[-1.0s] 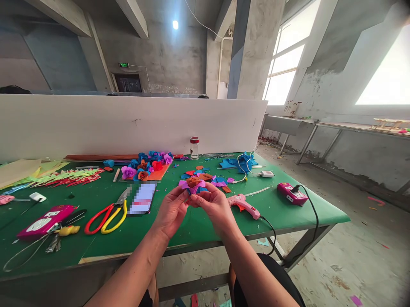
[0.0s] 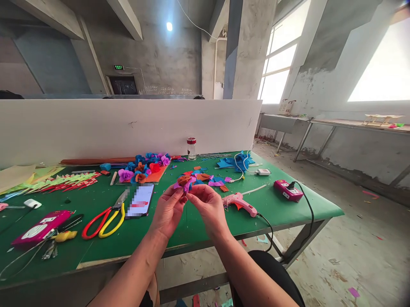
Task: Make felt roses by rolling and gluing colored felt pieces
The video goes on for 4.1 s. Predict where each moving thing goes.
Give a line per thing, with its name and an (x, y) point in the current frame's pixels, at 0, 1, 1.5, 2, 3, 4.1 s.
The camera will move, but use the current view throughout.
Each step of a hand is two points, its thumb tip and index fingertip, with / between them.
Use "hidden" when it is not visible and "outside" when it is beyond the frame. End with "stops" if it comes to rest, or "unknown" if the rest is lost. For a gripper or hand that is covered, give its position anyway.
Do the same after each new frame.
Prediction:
brown, purple and blue felt rose: (185, 182) (185, 181) (184, 184) (189, 197) (185, 188) (186, 188)
pink hot glue gun: (238, 202) (238, 202) (238, 202) (238, 202) (238, 202) (227, 195)
left hand: (184, 188)/(182, 185) (184, 188)/(180, 183) (185, 193)/(178, 186) (187, 203)/(186, 195) (195, 200)/(188, 192) (197, 198)/(190, 192)
right hand: (187, 195)/(191, 191) (188, 194)/(187, 189) (185, 196)/(188, 191) (191, 202)/(191, 198) (223, 182)/(220, 182) (228, 189)/(222, 196)

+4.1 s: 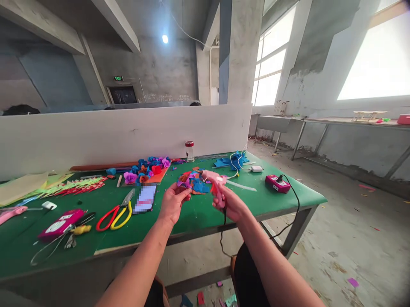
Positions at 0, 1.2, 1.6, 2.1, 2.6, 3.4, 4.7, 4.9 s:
brown, purple and blue felt rose: (184, 182) (178, 184) stops
pink hot glue gun: (216, 183) (192, 185) (192, 187) (192, 186) (193, 187) (197, 184) stops
left hand: (193, 189)/(188, 185) (183, 192)/(181, 187) stops
right hand: (219, 181)/(216, 188) (199, 197)/(197, 196) (199, 198)/(198, 197) (200, 197)/(199, 197) (200, 197)/(200, 199) (205, 194)/(204, 194) stops

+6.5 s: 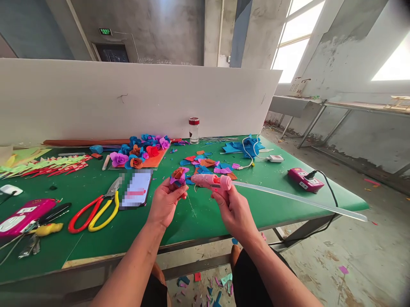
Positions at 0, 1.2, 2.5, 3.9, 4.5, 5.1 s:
brown, purple and blue felt rose: (179, 177) (178, 177) (177, 177) (193, 185) stops
pink hot glue gun: (212, 182) (211, 185) (246, 192) stops
left hand: (189, 187)/(183, 182) (188, 188)/(183, 181) (189, 188)/(184, 179) (203, 198)/(199, 181) (197, 190)/(193, 188) (198, 190)/(194, 187)
right hand: (217, 194)/(214, 191) (214, 196)/(212, 194) (195, 185)/(188, 179) (201, 193)/(196, 195) (204, 187)/(200, 192) (201, 191)/(200, 197)

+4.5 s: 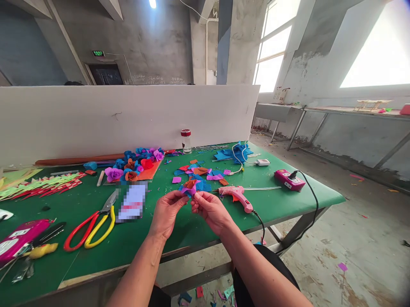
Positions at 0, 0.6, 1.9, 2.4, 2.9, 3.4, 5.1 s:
brown, purple and blue felt rose: (190, 188) (187, 190) (186, 188) (192, 201) (184, 205) (183, 201) (196, 293)
left hand: (191, 197)/(187, 196) (191, 197)/(187, 195) (190, 197)/(191, 193) (192, 208)/(188, 207) (180, 202)/(185, 203) (181, 200)/(186, 199) unknown
right hand: (196, 194)/(194, 199) (193, 198)/(194, 204) (188, 202)/(189, 202) (189, 204)/(188, 201) (197, 194)/(184, 191) (203, 194)/(192, 189) (180, 305)/outside

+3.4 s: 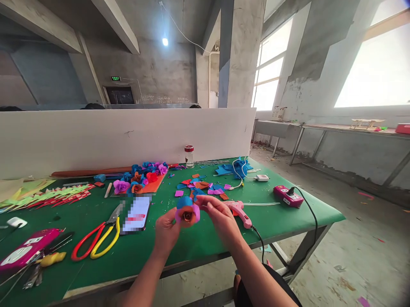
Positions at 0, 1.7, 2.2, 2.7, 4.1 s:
brown, purple and blue felt rose: (187, 212) (197, 301) outside outside outside
scissors with red and yellow handles: (102, 235) hidden outside hidden outside
right hand: (205, 206)/(196, 201) outside outside outside outside

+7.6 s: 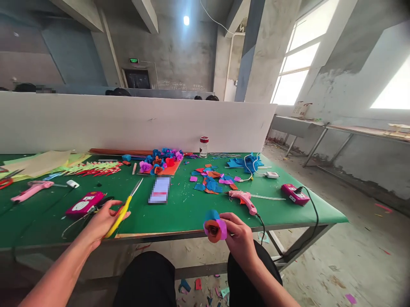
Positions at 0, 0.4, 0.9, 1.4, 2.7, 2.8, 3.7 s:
brown, purple and blue felt rose: (215, 227) (213, 203) (208, 166) (210, 172) (200, 178) (200, 179) (189, 178)
scissors with red and yellow handles: hidden (128, 205) (136, 191) (129, 202) stops
right hand: (220, 224)/(212, 227) (214, 210)/(213, 213) (208, 170)/(207, 176) (207, 178)/(206, 182) (201, 185)/(201, 190) (200, 186)/(200, 191) (210, 178)/(212, 176)

